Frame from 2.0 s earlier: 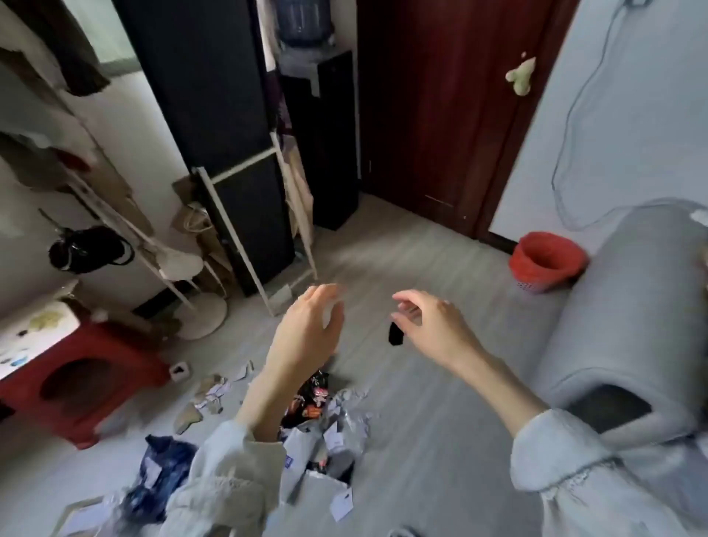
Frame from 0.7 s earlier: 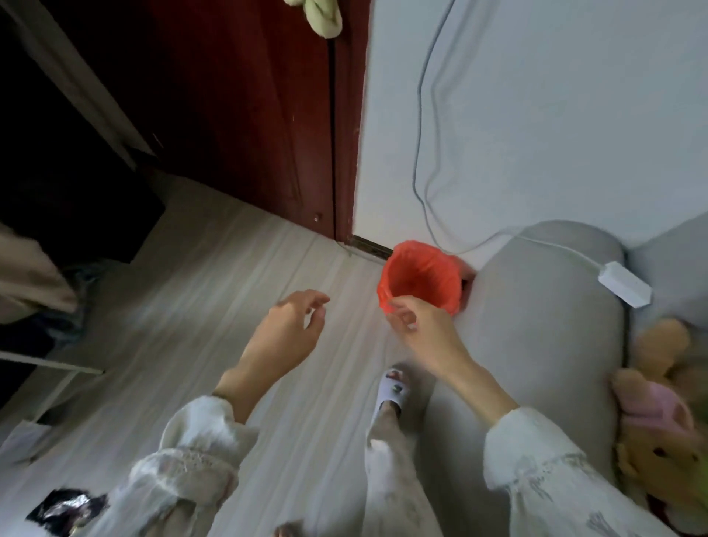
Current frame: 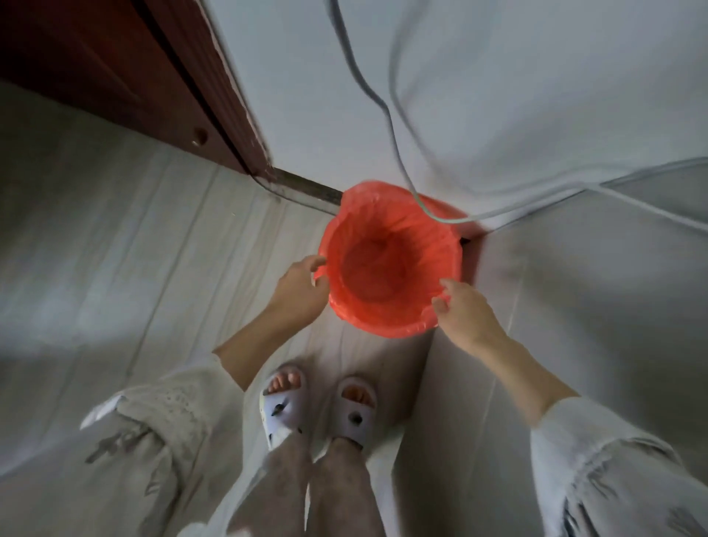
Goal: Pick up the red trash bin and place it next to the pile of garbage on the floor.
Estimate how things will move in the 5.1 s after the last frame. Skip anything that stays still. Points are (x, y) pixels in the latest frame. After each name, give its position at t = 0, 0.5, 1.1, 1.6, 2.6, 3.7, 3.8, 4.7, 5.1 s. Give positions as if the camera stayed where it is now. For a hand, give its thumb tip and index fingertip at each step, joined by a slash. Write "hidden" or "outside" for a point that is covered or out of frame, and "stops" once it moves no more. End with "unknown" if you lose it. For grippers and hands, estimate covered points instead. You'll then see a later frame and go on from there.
red trash bin with red liner: (389, 260) (390, 260) (311, 330) outside hidden hidden hidden outside outside
left hand: (322, 275)/(325, 254) (338, 269)/(339, 258) (204, 332)/(208, 331) unknown
right hand: (436, 296)/(442, 277) (441, 265)/(456, 256) (403, 314)/(395, 308) outside unknown

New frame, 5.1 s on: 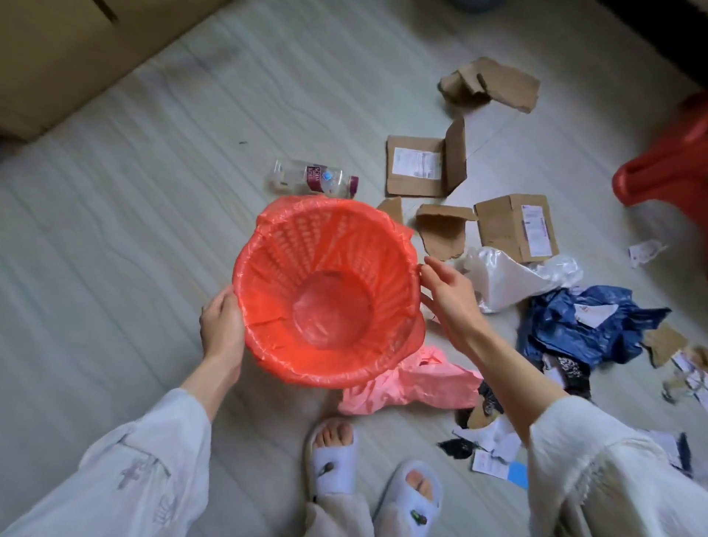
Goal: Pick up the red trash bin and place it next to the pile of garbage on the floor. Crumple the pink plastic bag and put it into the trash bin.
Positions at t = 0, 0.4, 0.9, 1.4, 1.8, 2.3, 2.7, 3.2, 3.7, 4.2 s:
red trash bin with red liner: (327, 291) (328, 282) (321, 274) stops
pink plastic bag: (415, 382) (415, 382) (415, 382) (415, 382) (423, 384) (414, 368) (418, 369) (437, 385) (429, 415) (445, 437)
left hand: (237, 293)/(253, 292) (266, 300)/(262, 287) (407, 364)/(420, 337) (424, 364)/(429, 344) (426, 362)/(430, 351) (393, 382)/(403, 349) (392, 370)/(411, 349) (413, 384)/(430, 363) (418, 405)/(447, 370) (435, 401)/(454, 385)
right hand: (418, 263)/(425, 254) (402, 264)/(396, 256) (454, 350)/(448, 332) (453, 368)/(452, 350) (425, 402)/(437, 372) (420, 386)/(433, 353) (420, 386)/(429, 370) (425, 386)/(428, 370) (446, 405)/(450, 409) (462, 418)/(466, 404)

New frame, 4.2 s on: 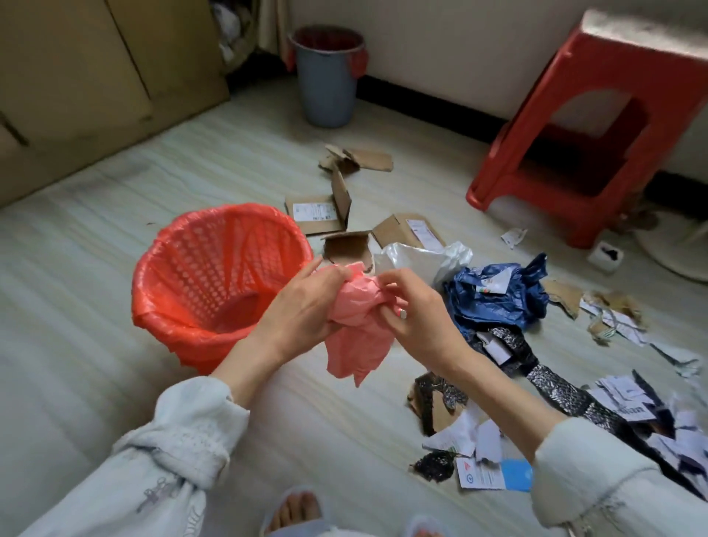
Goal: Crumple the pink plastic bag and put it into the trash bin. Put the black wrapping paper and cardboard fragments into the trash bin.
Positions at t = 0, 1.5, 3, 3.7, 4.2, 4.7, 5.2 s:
pink plastic bag: (357, 319) (293, 356) hidden hidden hidden hidden hidden
black bubble wrap piece: (435, 393) (435, 393) (435, 393) (435, 393) (435, 393) (447, 385) (437, 373)
folded white paper piece: (467, 436) (467, 436) (467, 436) (467, 436) (481, 428) (516, 461) (514, 436)
left hand: (350, 319)/(354, 274) (300, 370)/(289, 338) (541, 364)/(547, 340) (431, 418)/(448, 390) (429, 433)/(450, 405) (433, 418)/(435, 413) (436, 412)/(448, 383)
right hand: (374, 305)/(372, 288) (337, 360)/(314, 341) (583, 414)/(567, 369) (468, 424)/(485, 386) (494, 430)/(493, 423) (530, 453)/(525, 449) (522, 435)/(520, 435)

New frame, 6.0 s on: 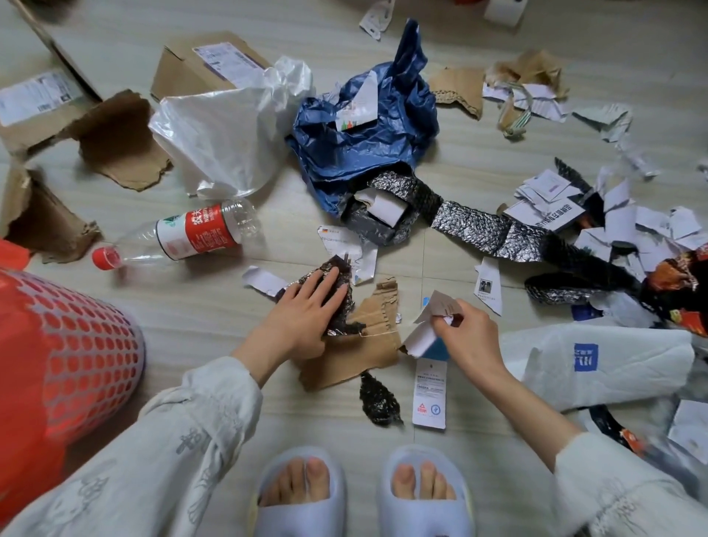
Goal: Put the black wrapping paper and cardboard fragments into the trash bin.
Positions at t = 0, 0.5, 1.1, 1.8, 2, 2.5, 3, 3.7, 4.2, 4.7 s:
black bubble wrap piece: (330, 293) (317, 305) (173, 222) outside stops
folded white paper piece: (429, 323) (422, 318) (294, 210) outside hidden hidden hidden hidden hidden hidden
flat brown cardboard fragment: (356, 343) (356, 343) (356, 343) (356, 343) (356, 343) (356, 343) (356, 343) (364, 342) (337, 339) (281, 334)
blue and white card tag: (433, 368) (433, 368) (433, 368) (433, 368) (433, 368) (433, 368) (433, 368) (435, 358) (424, 348) (391, 367)
left hand: (327, 328)/(347, 279) (296, 335)/(315, 324) (82, 276)/(79, 220) outside outside (341, 344)/(346, 304) (380, 408)/(379, 335) (362, 353)/(346, 307) (327, 329)/(325, 323) (276, 318)/(271, 312)
right hand: (438, 314)/(434, 320) (432, 310)/(429, 316) (314, 154)/(311, 155) outside outside (452, 348)/(433, 323) (420, 370)/(424, 309) (426, 363)/(447, 328) (427, 354)/(438, 317) (387, 347)/(391, 351)

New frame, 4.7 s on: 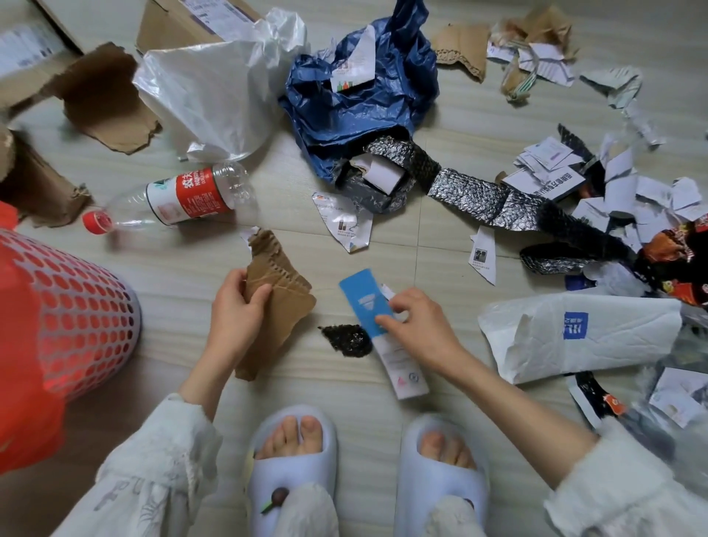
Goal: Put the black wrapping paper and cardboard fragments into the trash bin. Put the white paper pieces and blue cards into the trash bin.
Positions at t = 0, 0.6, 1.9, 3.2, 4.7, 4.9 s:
flat brown cardboard fragment: (274, 299) (286, 297) (283, 309) outside stops
blue and white card tag: (383, 332) (381, 320) (377, 288) outside stops
small black wrap scrap: (347, 339) hidden (393, 275) hidden hidden hidden
torn white label piece: (344, 219) (344, 219) (344, 219) (344, 219) (347, 253) (347, 262)
white paper scrap with QR code: (482, 255) (482, 255) (482, 255) (482, 255) (419, 281) (417, 283)
left hand: (269, 284)/(264, 278) (272, 290)/(270, 277) (253, 315)/(268, 297) outside (356, 296)/(358, 243) (349, 304)/(347, 255)
right hand: (379, 313)/(383, 317) (392, 301)/(386, 285) (384, 282)/(373, 272) outside (428, 286)/(443, 267) (427, 295)/(440, 280)

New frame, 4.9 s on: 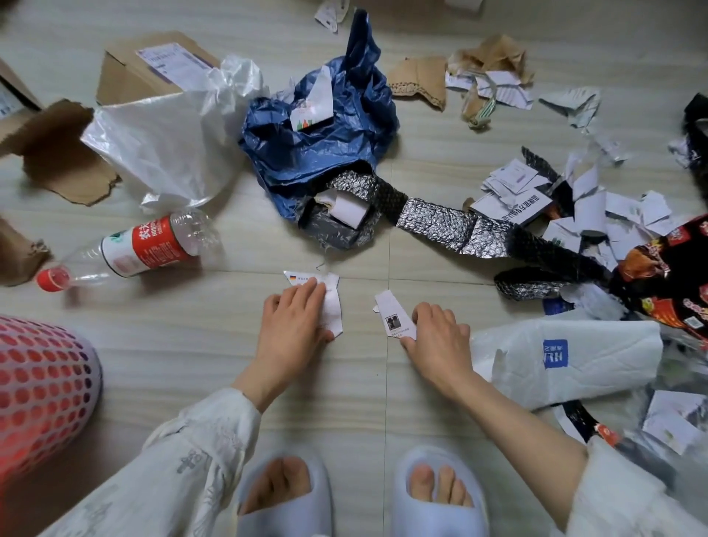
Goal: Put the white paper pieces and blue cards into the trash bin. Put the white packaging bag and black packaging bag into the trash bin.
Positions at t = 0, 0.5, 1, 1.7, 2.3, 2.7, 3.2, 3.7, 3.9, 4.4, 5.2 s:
torn white label piece: (320, 299) (329, 307) (161, 308) outside hidden hidden hidden hidden hidden hidden hidden
white paper scrap with QR code: (394, 316) (385, 319) (250, 314) hidden hidden hidden hidden hidden hidden hidden hidden
white packaging bag with blue logo: (566, 360) (566, 360) (566, 360) (566, 360) (566, 360) (566, 360) (532, 355) (493, 351) (492, 348) (558, 323) (485, 342)
black wrapper strip with orange mark: (586, 424) (586, 424) (586, 424) (586, 424) (586, 424) (586, 424) (586, 424) (586, 424) (586, 424) (586, 424) (548, 400)
left hand: (323, 344)/(318, 293) (302, 325)/(320, 308) (162, 315)/(143, 316) outside (513, 436)/(509, 307) (603, 434)/(619, 380) (456, 442)/(483, 376) (422, 380)/(439, 363) (415, 372)/(443, 357) (507, 379)/(523, 358) (469, 361)/(483, 326)
right hand: (402, 329)/(416, 312) (403, 317)/(406, 312) (292, 318)/(270, 305) outside outside/(683, 437) outside (547, 401)/(545, 342) (510, 422)/(513, 388) (557, 387)/(526, 377) (563, 341)/(666, 287) (553, 412)/(577, 372)

